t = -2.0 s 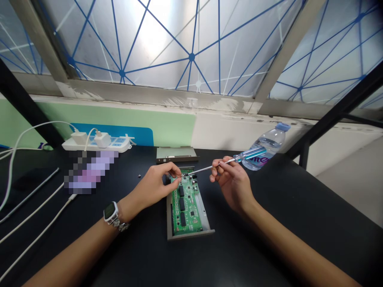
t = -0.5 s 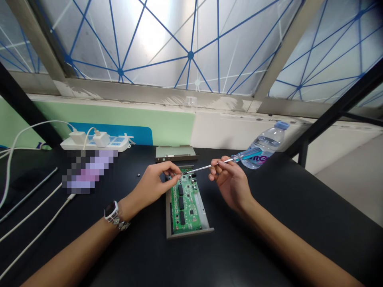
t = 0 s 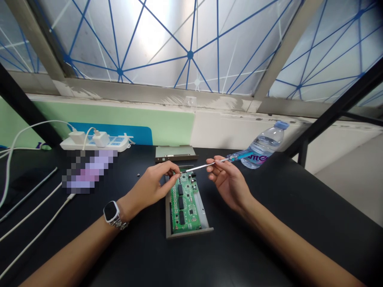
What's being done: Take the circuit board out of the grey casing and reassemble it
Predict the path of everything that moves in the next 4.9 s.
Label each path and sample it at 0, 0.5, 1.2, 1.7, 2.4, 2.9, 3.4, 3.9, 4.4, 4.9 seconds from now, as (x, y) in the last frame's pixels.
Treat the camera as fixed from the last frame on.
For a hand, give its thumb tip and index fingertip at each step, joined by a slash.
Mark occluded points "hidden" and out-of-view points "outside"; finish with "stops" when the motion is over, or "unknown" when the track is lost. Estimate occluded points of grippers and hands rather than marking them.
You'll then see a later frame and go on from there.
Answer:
blue-handled screwdriver: (227, 159) (225, 160) (219, 163) (218, 164) (223, 160) (232, 155) (239, 152) (235, 150) (191, 119) (187, 130)
grey casing with green circuit board: (186, 205) (186, 205) (186, 205) (186, 205) (186, 205) (196, 203) (188, 210) (187, 206) (183, 198) (183, 198)
small screw: (180, 174) hidden hidden hidden hidden hidden (139, 176) stops
left hand: (177, 175)/(179, 176) (151, 167)/(152, 169) (139, 177)/(142, 175) (136, 175)/(141, 177) (149, 185)/(160, 169) (173, 206)/(171, 189) (203, 188)/(196, 190) (182, 166)/(187, 169) (173, 163)/(177, 163) (181, 162)/(186, 162)
right hand: (215, 161)/(217, 159) (218, 160)/(219, 157) (214, 163)/(214, 161) (212, 164)/(213, 163) (217, 161)/(216, 159) (225, 155)/(225, 153) (231, 152)/(232, 151) (224, 150)/(224, 151) (181, 129)/(183, 134) (178, 139)/(180, 144)

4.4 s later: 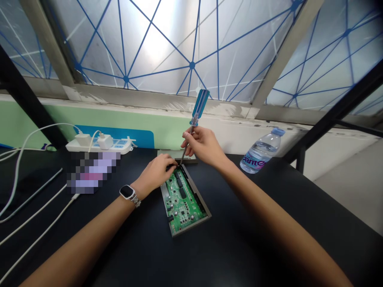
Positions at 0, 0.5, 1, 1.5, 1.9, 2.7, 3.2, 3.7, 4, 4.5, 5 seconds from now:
blue-handled screwdriver: (193, 125) (189, 135) (188, 136) (187, 138) (186, 139) (190, 140) stops
grey casing with green circuit board: (184, 201) (184, 201) (185, 201) (186, 206) stops
left hand: (175, 166)/(179, 166) (182, 165)/(187, 166) (181, 165)/(185, 165) (182, 168)/(183, 169) (184, 167)/(188, 169) (177, 173)/(181, 169) (176, 171)/(182, 170) (182, 172)/(184, 166) (186, 166)/(193, 160) (188, 163)/(195, 156) (188, 163)/(193, 163)
right hand: (183, 134)/(185, 139) (181, 144)/(182, 148) (180, 145)/(181, 148) (178, 149)/(178, 152) (178, 146)/(182, 146) (180, 139)/(195, 148) (181, 139)/(195, 147) (180, 142)/(188, 146) (182, 141)/(187, 144) (185, 139)/(182, 146) (184, 146)/(181, 142)

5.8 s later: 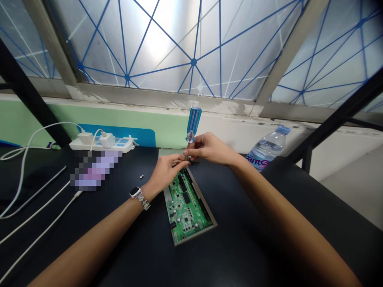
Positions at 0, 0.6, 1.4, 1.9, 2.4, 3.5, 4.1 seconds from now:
right hand: (185, 154)/(189, 156) (183, 154)/(183, 155) (184, 152)/(188, 151) (181, 155)/(181, 155) (186, 151)/(186, 151) (184, 153)/(188, 154) (182, 155)/(182, 155)

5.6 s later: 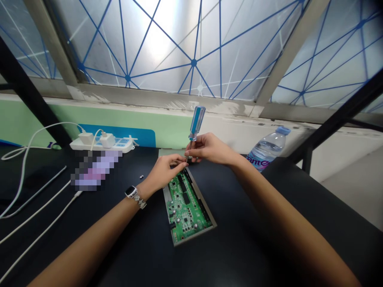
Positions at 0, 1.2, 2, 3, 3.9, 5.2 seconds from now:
blue-handled screwdriver: (193, 137) (191, 132) (227, 164) (226, 168) (221, 169) (219, 170)
left hand: (188, 164)/(189, 164) (180, 159)/(181, 159) (181, 184)/(181, 182) (180, 181)/(181, 182) (147, 170)/(146, 173) (150, 170)/(151, 170)
right hand: (186, 155)/(188, 155) (187, 149)/(187, 149) (210, 167)/(219, 167) (209, 169)/(218, 168) (209, 168)/(215, 171) (205, 171)/(208, 174)

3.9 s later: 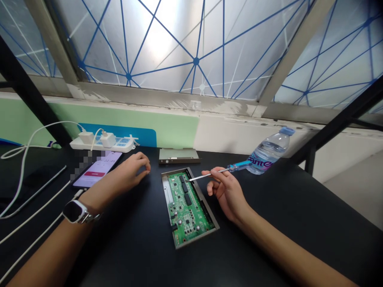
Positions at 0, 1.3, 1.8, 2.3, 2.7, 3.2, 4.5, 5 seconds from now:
blue-handled screwdriver: (224, 171) (221, 171) (225, 170) (215, 139) (176, 132) (180, 137) stops
left hand: (148, 171)/(147, 173) (151, 171)/(152, 171) (168, 171)/(175, 175) (185, 165)/(190, 159) (178, 165)/(182, 162) (178, 167)/(183, 165) (177, 169)/(182, 166) (172, 170)/(179, 170)
right hand: (212, 169)/(217, 172) (207, 173)/(210, 175) (208, 172)/(216, 170) (197, 150)/(199, 151) (171, 145)/(173, 148) (174, 149)/(175, 152) (175, 138)/(190, 148) (177, 139)/(188, 143)

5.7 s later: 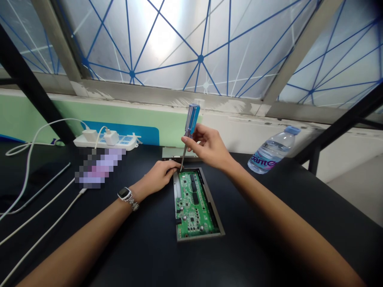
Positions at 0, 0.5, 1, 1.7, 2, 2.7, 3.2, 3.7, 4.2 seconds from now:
left hand: (177, 168)/(186, 168) (178, 168)/(185, 167) (184, 163)/(191, 159) (185, 163)/(188, 160) stops
right hand: (182, 139)/(186, 139) (184, 138)/(186, 140) (185, 137)/(185, 139) (180, 150)/(187, 150) (182, 149)/(183, 150) (180, 151)/(178, 147) (182, 148)/(185, 148) (180, 152)/(178, 147) (181, 150)/(183, 148)

